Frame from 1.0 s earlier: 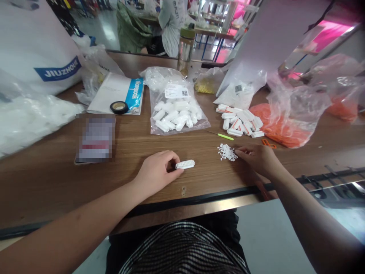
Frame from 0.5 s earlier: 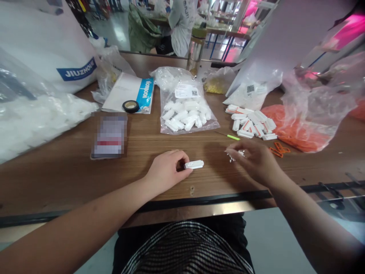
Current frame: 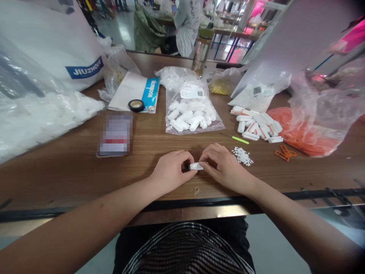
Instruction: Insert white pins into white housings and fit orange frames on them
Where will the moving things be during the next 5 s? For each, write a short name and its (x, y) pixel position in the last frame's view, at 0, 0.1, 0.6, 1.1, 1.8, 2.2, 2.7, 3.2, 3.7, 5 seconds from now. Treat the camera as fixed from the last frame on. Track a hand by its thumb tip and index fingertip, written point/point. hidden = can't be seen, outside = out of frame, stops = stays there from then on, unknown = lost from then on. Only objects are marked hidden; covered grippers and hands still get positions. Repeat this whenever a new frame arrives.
right hand: (202, 162)/(203, 166) (201, 163)/(203, 166) (203, 166)/(199, 168) (248, 150)/(247, 152) (234, 151)/(233, 154) (203, 162)/(204, 166) (205, 165)/(201, 167) (241, 156)/(239, 157) (258, 161)/(253, 161) (204, 163)/(205, 165)

